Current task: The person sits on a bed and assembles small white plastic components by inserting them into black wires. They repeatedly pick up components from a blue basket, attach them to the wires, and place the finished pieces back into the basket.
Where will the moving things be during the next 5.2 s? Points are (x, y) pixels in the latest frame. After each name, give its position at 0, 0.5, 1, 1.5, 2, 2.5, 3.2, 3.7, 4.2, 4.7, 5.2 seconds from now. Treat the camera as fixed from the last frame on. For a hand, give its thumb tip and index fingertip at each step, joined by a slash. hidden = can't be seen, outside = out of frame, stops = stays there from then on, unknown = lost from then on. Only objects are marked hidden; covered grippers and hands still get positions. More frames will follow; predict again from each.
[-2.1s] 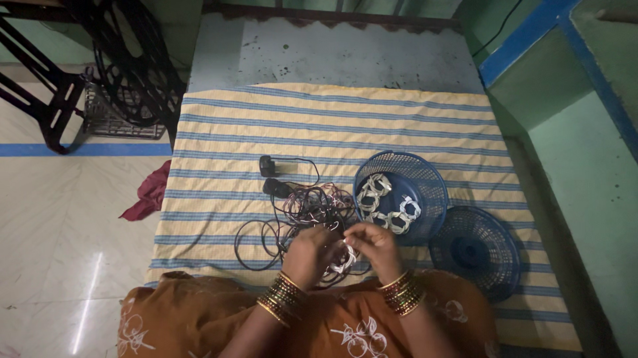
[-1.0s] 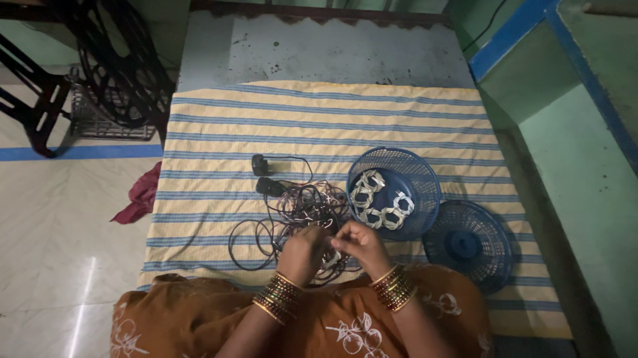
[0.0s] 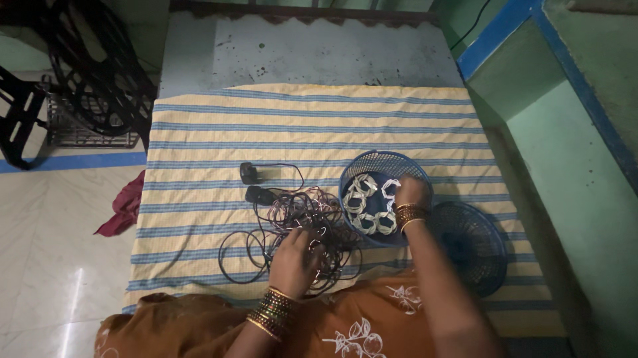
left hand: (321, 248)/(315, 239) (324, 247)/(320, 240) (325, 249)/(321, 241) (326, 249)/(322, 246) (325, 249)/(322, 245) (327, 250)/(323, 246) (326, 251)/(321, 245) (214, 210)/(210, 205) (315, 250)/(311, 237) (284, 257)/(289, 232) (305, 244)/(306, 218)
right hand: (401, 185)/(402, 184) (396, 182)/(391, 180) (398, 191)/(397, 186) (397, 193)/(400, 190) (406, 187)/(406, 189) (406, 187)/(406, 188) (391, 205)/(397, 198) (374, 184)/(375, 183) (284, 292)/(278, 272) (352, 261)/(351, 260) (315, 265)/(314, 239)

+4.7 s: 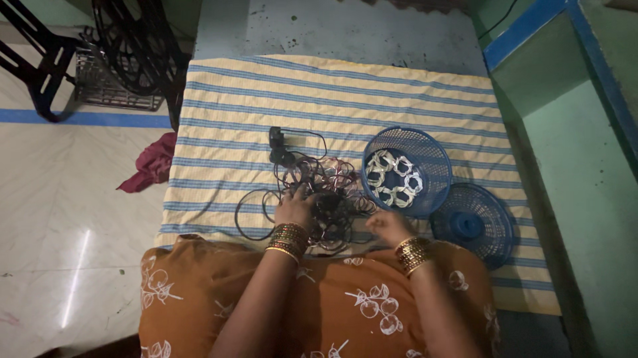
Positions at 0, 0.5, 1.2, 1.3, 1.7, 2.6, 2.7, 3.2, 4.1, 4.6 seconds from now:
short white cable: hidden hidden hidden hidden hidden (305, 175) (315, 190) (321, 198) (375, 194) (338, 187)
tangle of black wires with adapters: (317, 199) (319, 202) (321, 200) (324, 200) (323, 202) (312, 191) (307, 190) (303, 189) (309, 184) (309, 184)
left hand: (310, 218)/(316, 196) (332, 204)/(334, 182) (331, 231)/(324, 206) (335, 240)/(332, 213) (334, 239)/(331, 223) (301, 188)/(303, 177) (311, 195)/(311, 187) (317, 206)/(317, 192) (359, 212)/(364, 217) (338, 188)/(343, 183)
right hand: (370, 229)/(369, 228) (338, 226)/(339, 204) (346, 251)/(346, 242) (344, 250)/(343, 239) (342, 252)/(345, 241) (351, 211)/(348, 207) (346, 206)/(342, 205) (341, 211)/(345, 208) (403, 192)/(400, 192) (353, 219)/(355, 218)

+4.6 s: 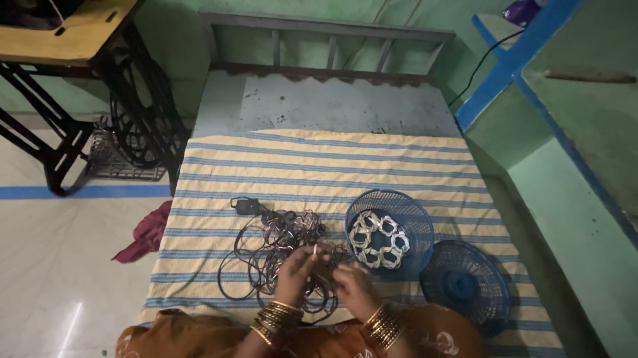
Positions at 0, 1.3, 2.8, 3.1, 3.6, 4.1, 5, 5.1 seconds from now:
short white cable: (318, 253) (337, 275) (339, 274) (340, 271) (345, 275) (333, 271) (340, 277) (343, 278)
left hand: (315, 255)/(320, 250) (332, 282)/(329, 279) (334, 281)/(333, 273) (332, 277)/(337, 280) (341, 289)/(345, 289) (333, 278)/(329, 272) (338, 278)/(331, 272) (341, 282)/(336, 275)
right hand: (337, 285)/(338, 284) (342, 273)/(339, 273) (347, 264)/(344, 272) (349, 262)/(344, 268) (352, 261)/(346, 265) (346, 266)/(338, 267) (352, 262)/(344, 269) (352, 262)/(344, 269)

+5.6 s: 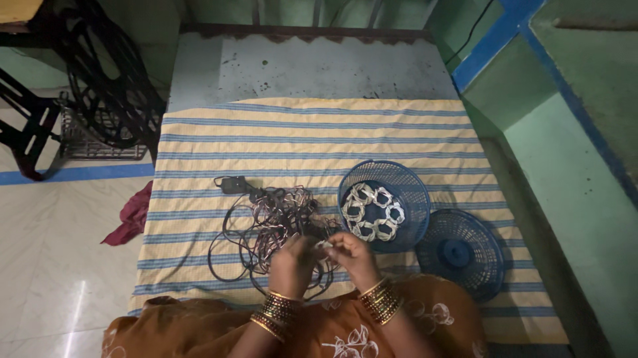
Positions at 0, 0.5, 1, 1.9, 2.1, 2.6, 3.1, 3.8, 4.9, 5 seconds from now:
short white cable: (324, 246) (382, 205) (371, 214) (372, 230) stops
tangle of black wires with adapters: (277, 227) (277, 227) (277, 227) (277, 227) (277, 227) (295, 265) (291, 249) (282, 244) (277, 240) (279, 240)
twisted pink and white wire: hidden hidden hidden hidden hidden hidden hidden (304, 272) (327, 264) (328, 269)
left hand: (319, 250)/(315, 242) (322, 249)/(317, 240) (320, 252)/(321, 246) (264, 232)/(263, 227) (272, 241)/(272, 238) (277, 267)/(276, 260) (299, 284)/(288, 265) (297, 265)/(292, 255) (279, 250)/(272, 248) (275, 250)/(270, 246)
right hand: (327, 249)/(326, 244) (386, 205)/(388, 202) (378, 210)/(379, 205) (377, 202)/(377, 199) (367, 213)/(371, 210) (325, 315)/(319, 304) (343, 302)/(335, 284) (319, 292)/(320, 279) (352, 288)/(351, 291) (351, 286)/(351, 282)

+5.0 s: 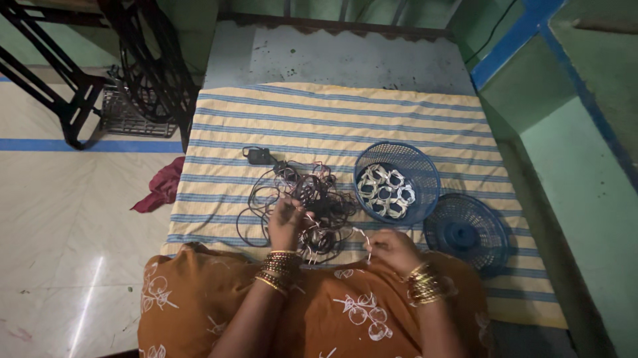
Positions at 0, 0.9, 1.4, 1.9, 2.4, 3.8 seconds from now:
twisted pink and white wire: (347, 230) (338, 256) (336, 248) (343, 247) (324, 254) (351, 258)
left hand: (301, 209)/(297, 205) (339, 246)/(332, 232) (336, 242)/(336, 226) (318, 228)/(317, 217) (298, 210)/(298, 208) (301, 209)/(297, 207)
right hand: (367, 247)/(366, 244) (344, 243)/(339, 242) (344, 244)/(341, 241) (375, 266)/(370, 267) (358, 246)/(356, 244) (388, 233)/(384, 233)

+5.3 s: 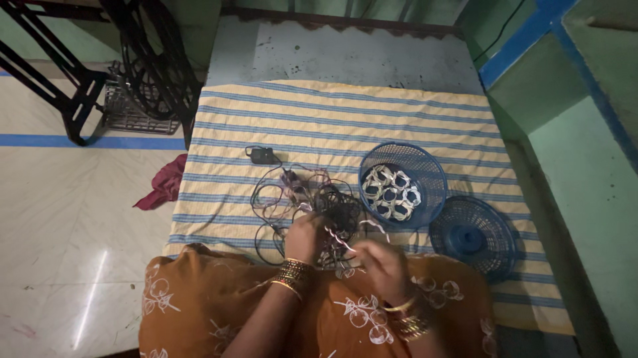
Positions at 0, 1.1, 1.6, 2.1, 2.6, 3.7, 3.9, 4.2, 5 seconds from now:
tangle of black wires with adapters: (312, 211) (312, 211) (311, 220) (315, 223) (311, 222) (324, 224) stops
twisted pink and white wire: (347, 243) (345, 242) (360, 236) (365, 220) (390, 235) (373, 220) (359, 228) (347, 237) (354, 230)
left hand: (323, 230)/(329, 225) (332, 236)/(338, 229) (331, 217)/(333, 206) (322, 224)/(324, 204) (327, 234)/(336, 221) (326, 231)/(324, 222) (344, 230)/(341, 222) (339, 231)/(337, 218) (329, 223)/(326, 222)
right hand: (360, 251)/(354, 254) (347, 243)/(347, 243) (390, 250)/(381, 255) (389, 233)/(386, 234) (348, 232)/(346, 232) (383, 219)/(377, 224) (366, 225)/(361, 230) (351, 239)/(347, 244) (367, 227)/(362, 231)

